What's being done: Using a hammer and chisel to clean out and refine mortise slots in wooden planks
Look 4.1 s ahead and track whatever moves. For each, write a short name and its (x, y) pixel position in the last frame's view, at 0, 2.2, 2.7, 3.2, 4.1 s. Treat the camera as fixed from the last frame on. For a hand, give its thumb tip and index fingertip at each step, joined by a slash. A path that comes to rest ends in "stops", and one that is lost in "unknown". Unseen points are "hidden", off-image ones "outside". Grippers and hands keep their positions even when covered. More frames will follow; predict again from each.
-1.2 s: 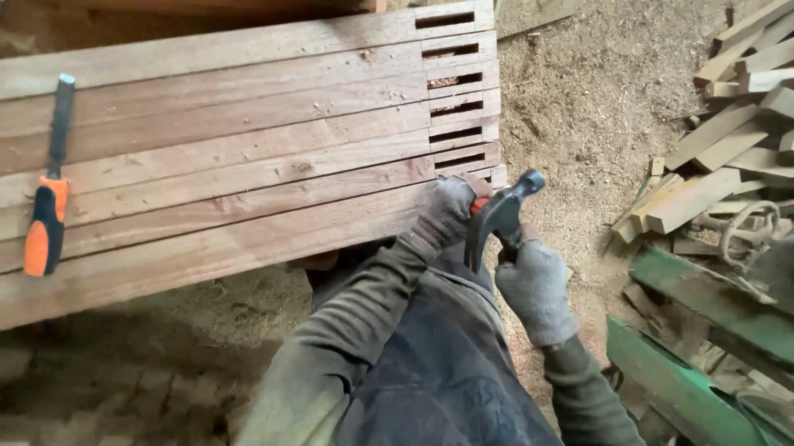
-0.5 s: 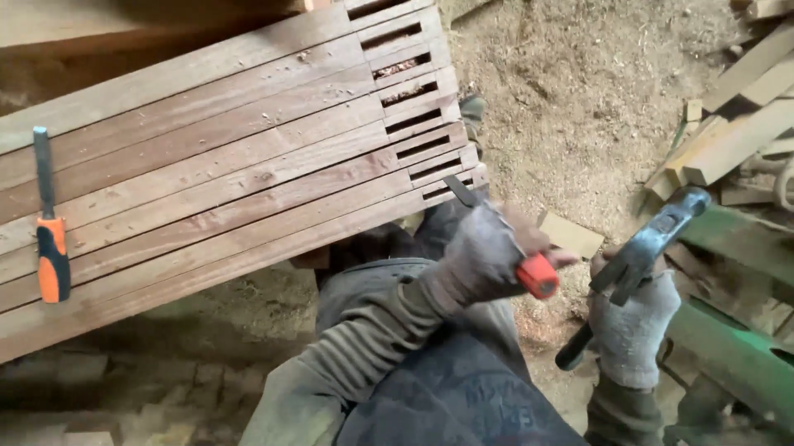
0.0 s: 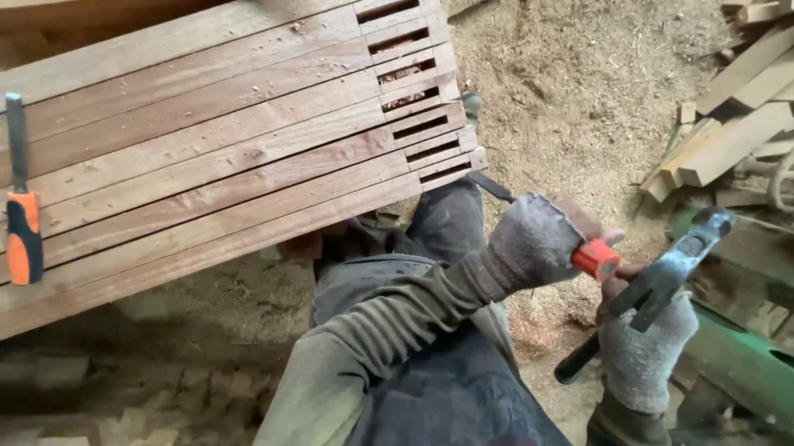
black claw hammer: (633, 304) (612, 290) (545, 244) (521, 219) (521, 252)
red-handled chisel: (546, 227) (518, 197) (482, 195) (481, 179) (462, 214)
left hand: (617, 239)/(591, 238) (577, 209)/(565, 206) (554, 195)/(536, 196) (523, 181)/(507, 185) (499, 215)/(475, 221)
right hand: (609, 269)/(614, 273) (631, 267)/(610, 264) (528, 246)/(541, 256) (533, 256)/(540, 228) (515, 271)/(530, 265)

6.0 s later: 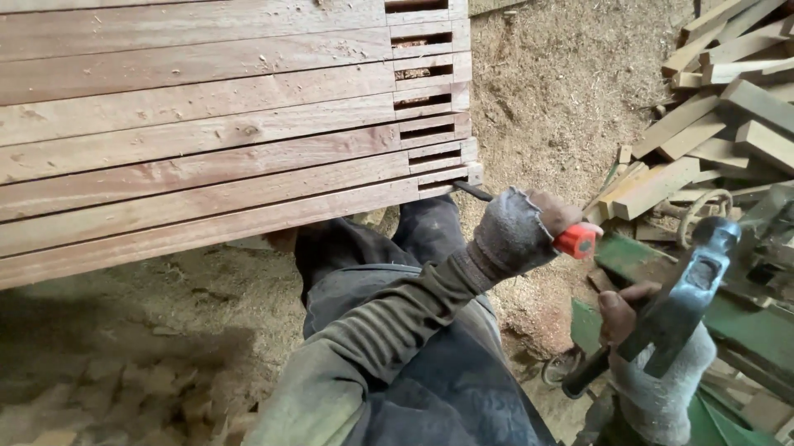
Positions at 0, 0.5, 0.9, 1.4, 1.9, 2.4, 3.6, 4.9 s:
black claw hammer: (651, 325) (572, 266) (589, 263) (610, 270) (562, 251) (641, 283) (567, 244) (573, 249)
red-handled chisel: (527, 219) (496, 199) (502, 209) (505, 205) (508, 214) (489, 212) (511, 205) (509, 203)
left hand: (580, 231)/(585, 211) (532, 209)/(517, 206) (547, 206)/(530, 200) (543, 214)/(549, 204) (553, 214)/(538, 206) (544, 215)/(520, 225) (558, 208)/(546, 195) (552, 217)/(542, 208)
right hand: (611, 291)/(622, 293) (544, 277)/(562, 260) (589, 273)/(589, 265) (564, 256)/(575, 253) (545, 253)/(555, 246) (610, 266)/(611, 261) (554, 250)/(559, 246) (542, 257)/(552, 254)

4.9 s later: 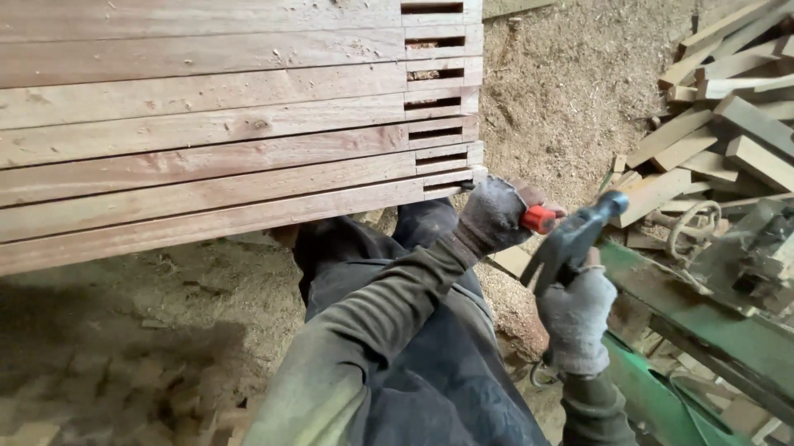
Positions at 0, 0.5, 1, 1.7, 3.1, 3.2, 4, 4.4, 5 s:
black claw hammer: (571, 254) (574, 275) (527, 252) (598, 313) (542, 250) (534, 256) (594, 276) (539, 255) (515, 256)
red-handled chisel: (511, 207) (504, 203) (480, 211) (500, 219) (512, 206) (500, 211) (526, 209) (503, 207) (481, 200)
left hand: (553, 222)/(543, 213) (550, 213)/(537, 207) (527, 209)/(514, 208) (543, 217)/(528, 220) (561, 217)/(536, 215) (554, 212)/(530, 211) (583, 217)/(554, 219) (544, 212)/(531, 204) (509, 204)/(492, 201)
right hand: (540, 261)/(550, 258) (558, 272)/(569, 271) (527, 272)/(531, 251) (515, 261)/(528, 269) (551, 272)/(558, 267) (529, 271)/(542, 258) (581, 268)/(588, 261) (533, 263)/(543, 259) (500, 271)/(512, 267)

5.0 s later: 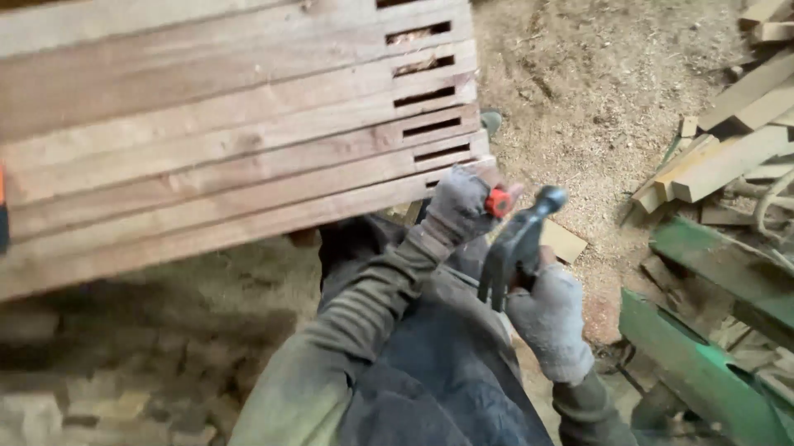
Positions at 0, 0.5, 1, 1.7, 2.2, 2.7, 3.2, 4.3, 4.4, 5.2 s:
black claw hammer: (524, 254) (484, 249) (566, 269) (545, 278) (511, 281) (505, 317) (518, 328) (531, 340) (537, 341) (552, 286)
red-handled chisel: (481, 197) (456, 214) (471, 230) (294, 112) (253, 99) stops
orange and black chisel: (2, 186) (2, 186) (2, 186) (2, 186) (2, 186) outside hidden (502, 268) (500, 260) (462, 225)
left hand: (513, 200)/(495, 197) (482, 204)/(471, 218) (517, 227)/(506, 214) (378, 178)/(359, 158) (263, 155)/(229, 102) outside (431, 254)/(409, 94) (554, 295)/(543, 276) (563, 287)/(540, 269) (511, 220)/(497, 214)
right hand: (508, 271)/(521, 266) (488, 279)/(502, 254) (546, 268)/(558, 274) (542, 249)/(537, 251) (500, 272)/(501, 277) (495, 303)/(497, 309) (507, 313)/(511, 309) (516, 333)/(519, 330) (519, 335)/(527, 332) (527, 298)/(548, 306)

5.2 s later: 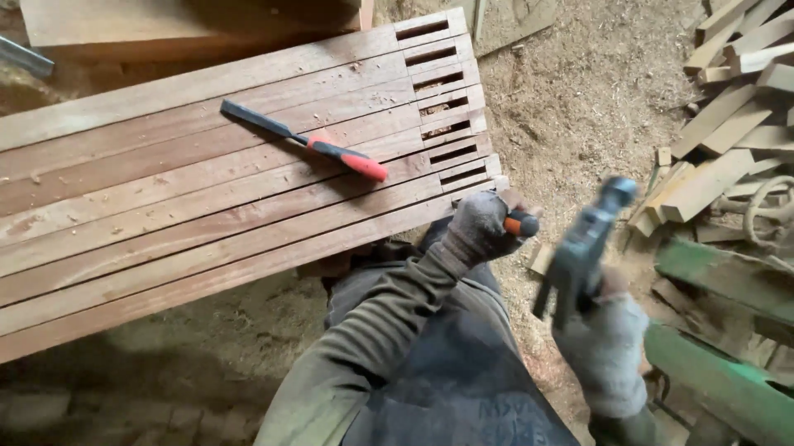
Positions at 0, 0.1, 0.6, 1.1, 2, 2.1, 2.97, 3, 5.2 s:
black claw hammer: (581, 266) (610, 282) (515, 245) (633, 294) (622, 314) (626, 312) (624, 301) (628, 300) (527, 254)
orange and black chisel: (499, 217) (498, 220) (518, 206) (535, 195) (604, 253) (582, 250) (546, 211) (544, 205) (492, 230)
left hand: (535, 215)/(522, 213) (534, 215)/(518, 217) (519, 216)/(506, 211) (578, 209)/(544, 201) (634, 277)/(648, 247) (618, 266)/(632, 237) (578, 217)/(574, 198) (577, 215)/(574, 194) (527, 236)/(514, 220)
right hand: (561, 279)/(580, 286) (563, 277)/(579, 280) (537, 270)/(536, 271) (607, 296)/(632, 308) (602, 296)/(599, 315) (604, 296)/(608, 304) (599, 292)/(607, 295) (603, 290)/(611, 293) (530, 273)/(545, 280)

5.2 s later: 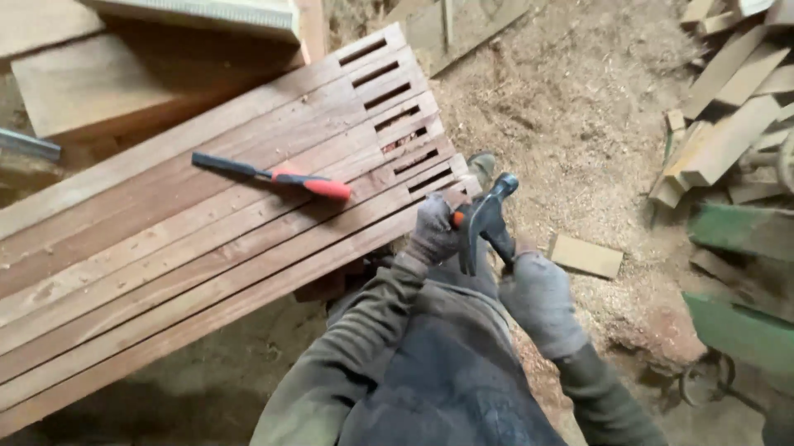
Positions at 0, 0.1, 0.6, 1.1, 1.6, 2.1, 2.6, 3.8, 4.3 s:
black claw hammer: (499, 238) (541, 243) (545, 225) (295, 226) (305, 241) stops
orange and black chisel: (454, 218) (459, 217) (447, 206) (447, 206) (447, 206) (444, 196) (438, 200) (402, 186) (421, 207)
left hand: (489, 220)/(474, 206) (485, 225)/(472, 206) (435, 229)/(419, 203) (222, 261)/(182, 267) (201, 260)/(167, 282) (200, 260)/(172, 287) (221, 237)/(176, 238) (150, 249)/(108, 254) (157, 251)/(111, 250)
right hand: (499, 257)/(515, 262) (523, 269)/(541, 259) (513, 252)/(534, 242) (296, 247)/(300, 237) (433, 233)/(459, 181) (446, 206)/(425, 207) (607, 147)/(575, 144) (389, 176)/(403, 182) (415, 175)/(430, 189)

